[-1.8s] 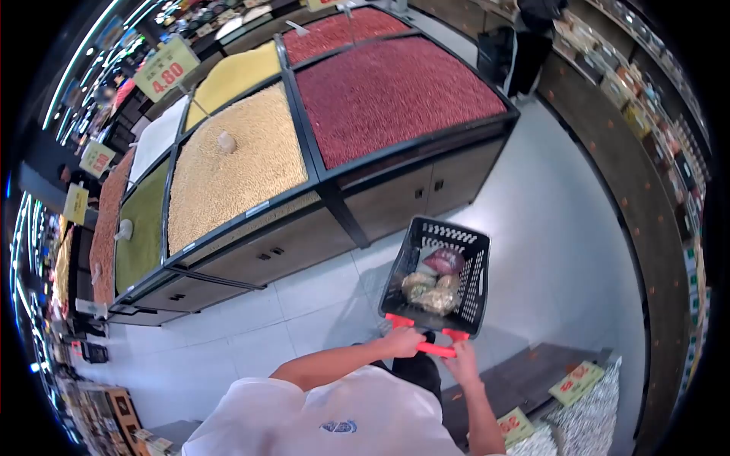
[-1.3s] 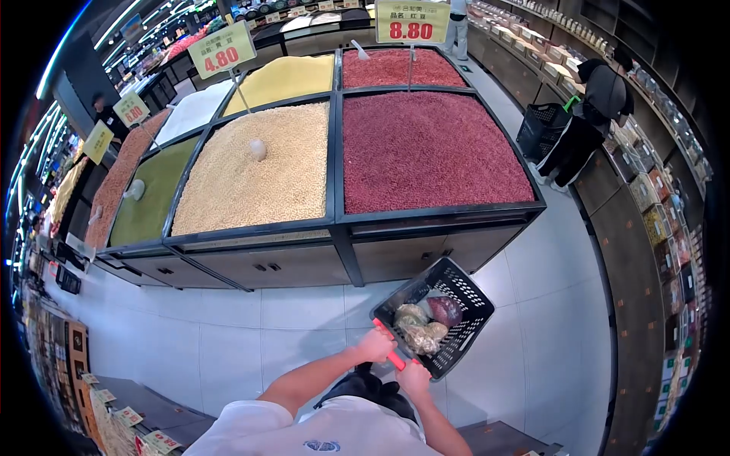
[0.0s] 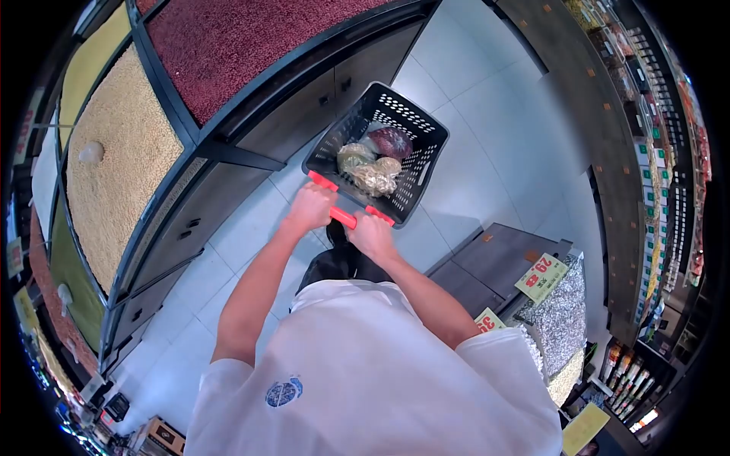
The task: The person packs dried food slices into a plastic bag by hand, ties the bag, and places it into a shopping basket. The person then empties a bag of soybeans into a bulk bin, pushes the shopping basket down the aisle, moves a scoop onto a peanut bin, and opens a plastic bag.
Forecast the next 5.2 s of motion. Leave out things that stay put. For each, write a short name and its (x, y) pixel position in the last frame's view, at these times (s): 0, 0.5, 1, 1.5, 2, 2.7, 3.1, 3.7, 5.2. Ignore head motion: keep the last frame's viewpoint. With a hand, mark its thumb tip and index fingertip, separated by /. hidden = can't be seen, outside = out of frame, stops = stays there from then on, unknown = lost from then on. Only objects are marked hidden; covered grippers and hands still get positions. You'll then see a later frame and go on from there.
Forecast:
black shopping basket with red handle: (376, 156) (369, 161) (368, 155) (366, 147) (368, 150) (363, 157) (377, 136) stops
clear plastic soybean bag: (388, 168) (388, 168) (379, 167) (378, 180) (383, 167) (420, 122) (154, 174) (81, 219) (70, 228)
left hand: (325, 209)/(328, 202) (293, 183)/(295, 180) (297, 177)/(301, 172) (298, 176)/(299, 174) (297, 177)/(301, 173) (295, 181)/(309, 166) (185, 161)/(219, 145) (118, 240)/(127, 222) (99, 231)/(83, 229)
right hand: (348, 225)/(355, 222) (306, 210)/(313, 209) (388, 168)/(388, 173) (376, 188)/(377, 192) (382, 176)/(383, 180) (425, 137)/(431, 144) (184, 196)/(187, 192) (94, 223)/(95, 219) (70, 221)/(68, 221)

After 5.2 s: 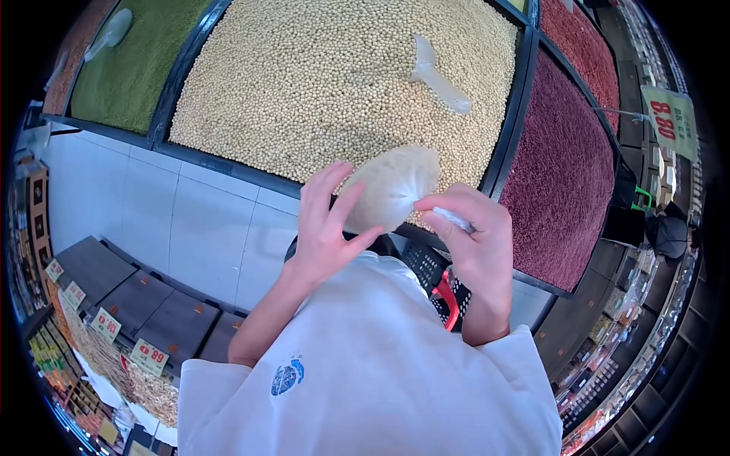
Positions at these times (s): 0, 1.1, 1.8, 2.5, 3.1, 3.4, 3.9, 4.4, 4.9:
clear plastic soybean bag: (390, 189) (373, 184) (390, 192) (398, 185) (405, 170) (413, 165) (404, 177) (408, 170) (411, 171)
left hand: (376, 229)/(365, 183) (382, 165)/(385, 159) (388, 175)/(396, 161) (399, 159)/(392, 157) (405, 150)/(407, 141) (388, 143)/(380, 139) (321, 191)/(333, 179) (343, 192)/(344, 190) (344, 199)/(345, 196)
right hand: (425, 218)/(420, 205) (405, 183)/(425, 157) (420, 173)/(419, 162) (415, 166)/(416, 159) (434, 157)/(433, 157) (456, 163)/(454, 162) (455, 193)/(461, 187) (454, 197)/(455, 185) (459, 197)/(463, 180)

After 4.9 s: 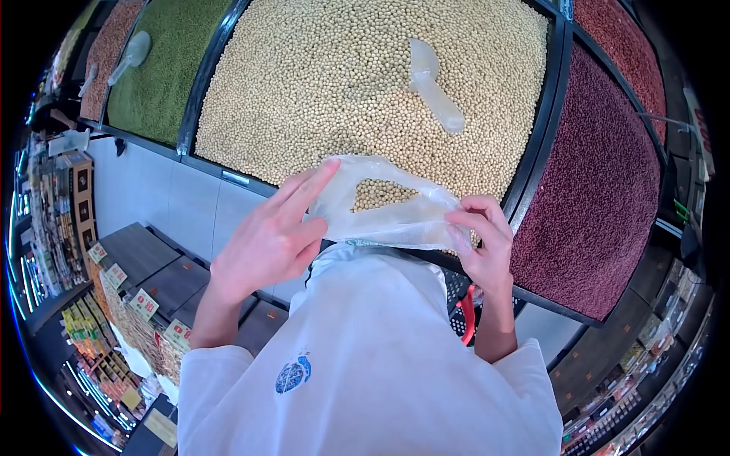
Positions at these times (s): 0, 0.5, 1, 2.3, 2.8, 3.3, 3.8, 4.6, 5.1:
clear plastic soybean bag: (382, 205) (355, 200) (309, 204) (227, 191) (212, 201) (203, 204) (287, 203) (277, 172) (293, 160)
left hand: (308, 236)/(305, 235) (342, 230)/(335, 177) (318, 203)/(321, 157) (222, 198)/(302, 163) (240, 175)/(314, 174) (222, 207)/(280, 195) (245, 206)/(294, 202) (265, 169)/(302, 184) (269, 156)/(309, 173)
right hand: (448, 230)/(450, 213) (390, 208)/(385, 198) (303, 204)/(300, 199) (176, 100)/(181, 108) (104, 109)/(123, 128) (161, 19)/(159, 52) unknown

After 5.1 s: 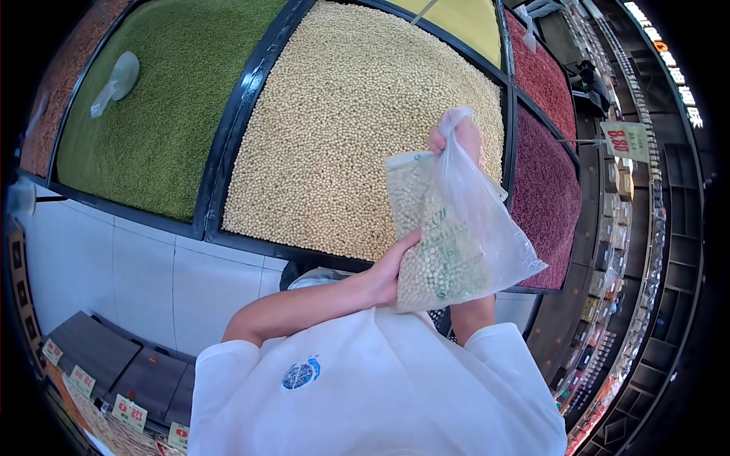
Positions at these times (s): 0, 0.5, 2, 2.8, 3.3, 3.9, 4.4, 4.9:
clear plastic soybean bag: (456, 231) (450, 229) (447, 230) (463, 214) (476, 211) (481, 176) (440, 163) (500, 161)
left hand: (420, 230)/(444, 239) (416, 224)/(443, 234) (421, 240)/(446, 246) (436, 226)/(459, 233) (454, 230)/(472, 232) (481, 213)/(491, 214) (456, 205)/(466, 205) (500, 200)/(510, 205)
right hand: (455, 110)/(446, 123) (442, 106)/(435, 122) (440, 119)/(434, 132) (463, 99)/(454, 112) (481, 98)/(468, 106) (450, 65)/(443, 78) (385, 70)/(387, 80) (489, 69)/(479, 78)

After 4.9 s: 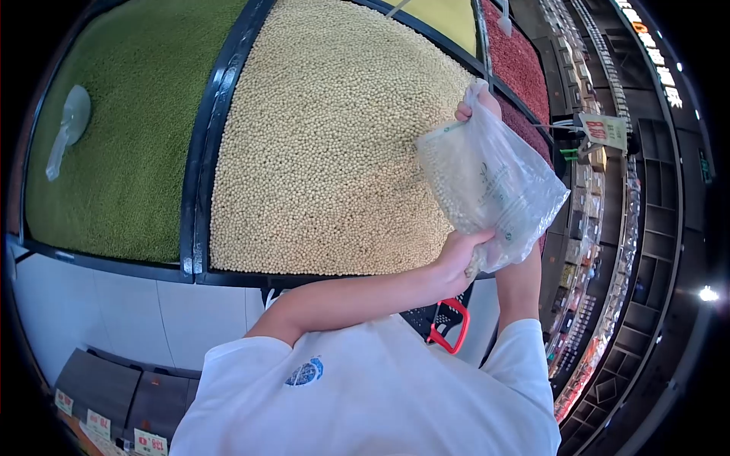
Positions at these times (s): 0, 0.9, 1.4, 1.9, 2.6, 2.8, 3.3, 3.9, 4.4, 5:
clear plastic soybean bag: (489, 185) (517, 196) (511, 200) (500, 197) (486, 206) (464, 205) (394, 143) (392, 133) (391, 113) (375, 108)
left hand: (490, 228)/(499, 229) (522, 247)/(528, 247) (518, 255)/(526, 263) (508, 267)/(516, 278) (441, 265)/(459, 274) (380, 239)/(413, 253) (319, 216)/(302, 184) (332, 94)/(339, 89) (396, 59)/(394, 59) (340, 48)/(345, 49)
right hand: (479, 80)/(469, 90) (500, 100)/(491, 111) (491, 99)/(480, 109) (479, 90)/(468, 99) (480, 102)/(468, 110) (479, 103)/(468, 114) (472, 114)/(468, 116) (475, 120)/(469, 117) (465, 123)/(467, 112) (470, 112)/(467, 102)

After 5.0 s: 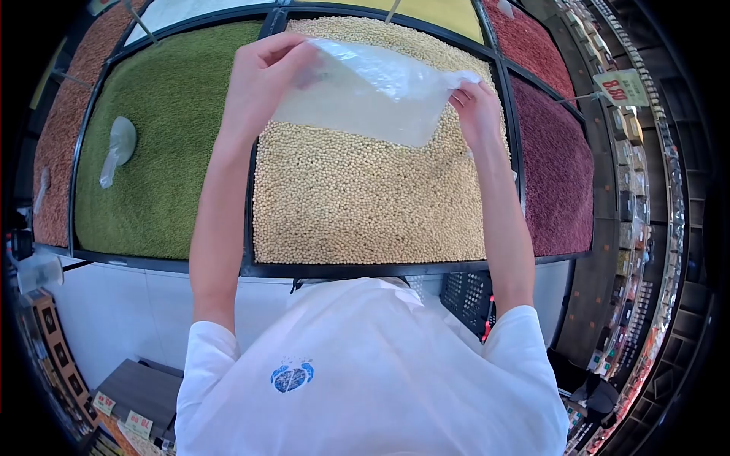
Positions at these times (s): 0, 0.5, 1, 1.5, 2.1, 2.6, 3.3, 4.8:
black shopping basket with red handle: (469, 302) (469, 302) (469, 302) (469, 302) (469, 302) (523, 309) (534, 301) (600, 237)
clear plastic soybean bag: (367, 91) (413, 184) (485, 341) (480, 359) (532, 347) (529, 331) (536, 324) (589, 267)
left hand: (311, 47)/(320, 48) (317, 195)/(322, 185) (451, 338)/(460, 340) (469, 360)/(470, 359) (549, 330)/(550, 328) (541, 316)/(541, 310) (541, 320)/(541, 314) (591, 271)/(589, 266)
right hand: (464, 82)/(459, 75) (514, 192)/(513, 182) (511, 369)/(511, 364) (488, 395)/(489, 391) (501, 374)/(506, 370) (519, 345)/(524, 340) (530, 332)/(530, 331) (588, 269)/(589, 267)

